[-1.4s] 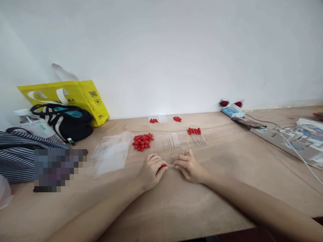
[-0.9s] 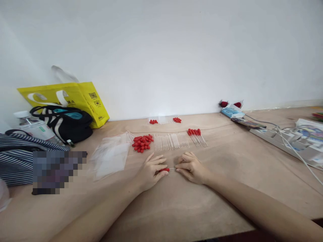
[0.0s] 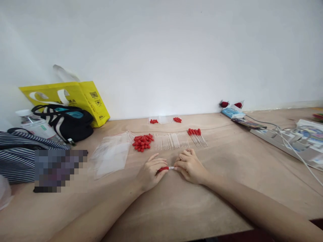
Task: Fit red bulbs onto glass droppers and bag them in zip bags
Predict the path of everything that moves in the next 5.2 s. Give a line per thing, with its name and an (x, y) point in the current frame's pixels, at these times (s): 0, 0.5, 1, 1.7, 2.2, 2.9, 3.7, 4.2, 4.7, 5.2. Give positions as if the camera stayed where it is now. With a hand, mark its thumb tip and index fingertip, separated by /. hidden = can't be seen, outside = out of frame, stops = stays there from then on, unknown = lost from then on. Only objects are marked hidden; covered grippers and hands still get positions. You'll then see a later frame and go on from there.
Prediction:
red rubber bulb: (164, 169) (187, 132) stops
glass dropper tube: (173, 168) (191, 138) hidden hidden (192, 140) stops
glass dropper tube: hidden hidden hidden hidden (177, 162) (174, 165) (171, 160) (169, 162) (169, 164) (170, 165)
left hand: (167, 169)/(169, 168) (161, 163)/(162, 157) (161, 163)/(163, 160) (149, 139)/(148, 137) unknown
right hand: (175, 167)/(175, 169) (191, 137)/(191, 140) (189, 138)/(189, 140) (189, 138)/(190, 142) (183, 161)/(184, 162) (179, 166)/(176, 161) (176, 162)/(177, 163) (173, 167)/(171, 166) (174, 168)/(172, 169) (176, 166)/(174, 170)

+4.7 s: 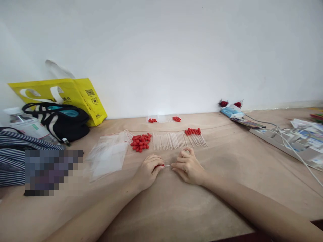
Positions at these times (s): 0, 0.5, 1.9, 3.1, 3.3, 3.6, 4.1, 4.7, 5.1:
red rubber bulb: (160, 165) (162, 166) (162, 166) (187, 132) stops
glass dropper tube: (169, 165) (169, 166) (173, 165) hidden hidden hidden (192, 140) stops
red rubber bulb: hidden hidden hidden hidden hidden hidden (143, 142) (161, 163) (162, 161)
left hand: (163, 166)/(166, 167) (164, 166)/(165, 170) (164, 168)/(166, 169) (162, 167)/(163, 161) (162, 167)/(163, 162) (153, 155)/(152, 152) (147, 142)/(146, 144) (159, 166)/(160, 164) (162, 164)/(165, 160)
right hand: (173, 169)/(172, 170) (175, 167)/(173, 171) (176, 168)/(175, 167) (188, 138)/(190, 141) (188, 140)/(190, 143) (188, 139)/(190, 141) (183, 161)/(185, 162) (182, 164)/(181, 160) (179, 164)/(177, 164)

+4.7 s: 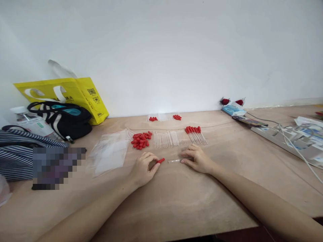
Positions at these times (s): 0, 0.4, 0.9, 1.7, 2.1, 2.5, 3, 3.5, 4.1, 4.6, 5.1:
red rubber bulb: (161, 161) (162, 159) (164, 158) (162, 161) (163, 164) (163, 166) (162, 164) (193, 126) (194, 128) stops
glass dropper tube: (174, 161) (173, 162) (172, 159) (170, 162) (171, 163) (172, 166) (173, 164) (198, 134) (199, 135) hidden hidden
left hand: (159, 163)/(160, 161) (163, 161)/(165, 157) (162, 160)/(167, 158) (164, 161)/(166, 162) (166, 165)/(168, 166) (167, 167)/(169, 168) (166, 165)/(167, 166) (159, 159)/(159, 153) (159, 160)/(159, 157) (159, 159)/(159, 157) (145, 146)/(142, 142)
right hand: (182, 161)/(181, 157) (179, 161)/(177, 161) (178, 160)/(177, 161) (176, 165)/(172, 165) (178, 164)/(173, 164) (174, 164)/(172, 167) (177, 164)/(177, 164) (199, 137)/(198, 138) (198, 136)/(199, 137) (187, 137)/(190, 138) (185, 137)/(187, 138)

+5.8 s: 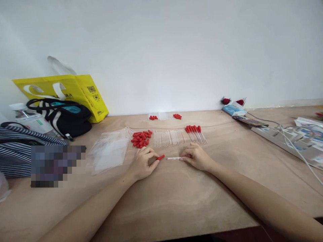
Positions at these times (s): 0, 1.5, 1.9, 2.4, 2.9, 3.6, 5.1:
red rubber bulb: (161, 158) (159, 157) (161, 160) (163, 163) (160, 161) (186, 130) (184, 130)
glass dropper tube: (175, 159) (168, 158) (170, 160) (170, 162) (170, 160) (189, 135) hidden
left hand: (158, 160)/(159, 157) (162, 157)/(164, 158) (164, 161)/(165, 163) (164, 162)/(166, 165) (163, 162)/(164, 163) (156, 158)/(156, 149) (156, 158)/(157, 154)
right hand: (180, 159)/(183, 160) (173, 162)/(171, 162) (177, 160)/(171, 161) (173, 160)/(172, 163) (173, 161)/(173, 161) (189, 135)/(189, 136) (188, 137)/(190, 143)

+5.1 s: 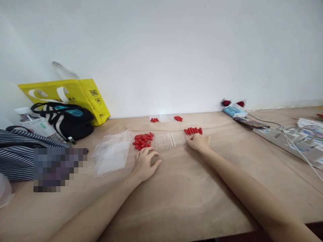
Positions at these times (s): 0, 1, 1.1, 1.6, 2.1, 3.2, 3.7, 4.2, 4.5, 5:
red rubber bulb: hidden (149, 143) (152, 145) (157, 161) (158, 159) (160, 164) (161, 164) (165, 155) (188, 131) (186, 132)
glass dropper tube: hidden (170, 162) (170, 162) (168, 163) (170, 158) (170, 163) (169, 163) (174, 157) (193, 137) hidden
left hand: (158, 160)/(159, 156) (151, 144)/(149, 145) (152, 148)/(151, 148) (160, 163)/(161, 159) (159, 159)/(160, 159) (162, 163)/(162, 166) (163, 165)/(163, 166) (162, 163)/(163, 153) (159, 162)/(160, 150) (159, 162)/(160, 158)
right hand: (189, 139)/(192, 145) (177, 165)/(179, 161) (176, 165)/(178, 161) (174, 165)/(172, 162) (176, 159)/(177, 162) (176, 164)/(173, 166) (174, 163)/(172, 166) (178, 157)/(178, 159) (192, 137)/(192, 140) (190, 136)/(192, 138)

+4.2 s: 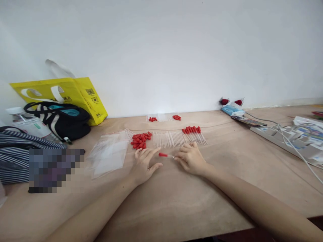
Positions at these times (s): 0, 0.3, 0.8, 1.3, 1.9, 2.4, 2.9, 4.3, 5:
red rubber bulb: (163, 155) (186, 130) stops
glass dropper tube: (172, 157) (191, 136) hidden hidden (189, 138) stops
red rubber bulb: hidden hidden hidden hidden (137, 141) (140, 137) (159, 157) (159, 157) (158, 162)
glass dropper tube: hidden hidden hidden hidden (173, 151) (170, 163) (173, 161) (167, 158) (166, 161)
left hand: (160, 163)/(161, 153) (158, 161)/(158, 150) (158, 162)/(159, 157) (147, 151)/(145, 149) (142, 141)/(140, 136) (142, 137)/(143, 136) (155, 156)/(155, 156) (159, 159)/(162, 160) (160, 162)/(162, 164)
right hand: (176, 157)/(177, 158) (191, 136)/(190, 139) (188, 135)/(190, 137) (187, 138)/(188, 140) (182, 151)/(183, 152) (177, 161)/(180, 161) (180, 159)/(183, 160) (174, 161)/(172, 161) (175, 162)/(169, 163)

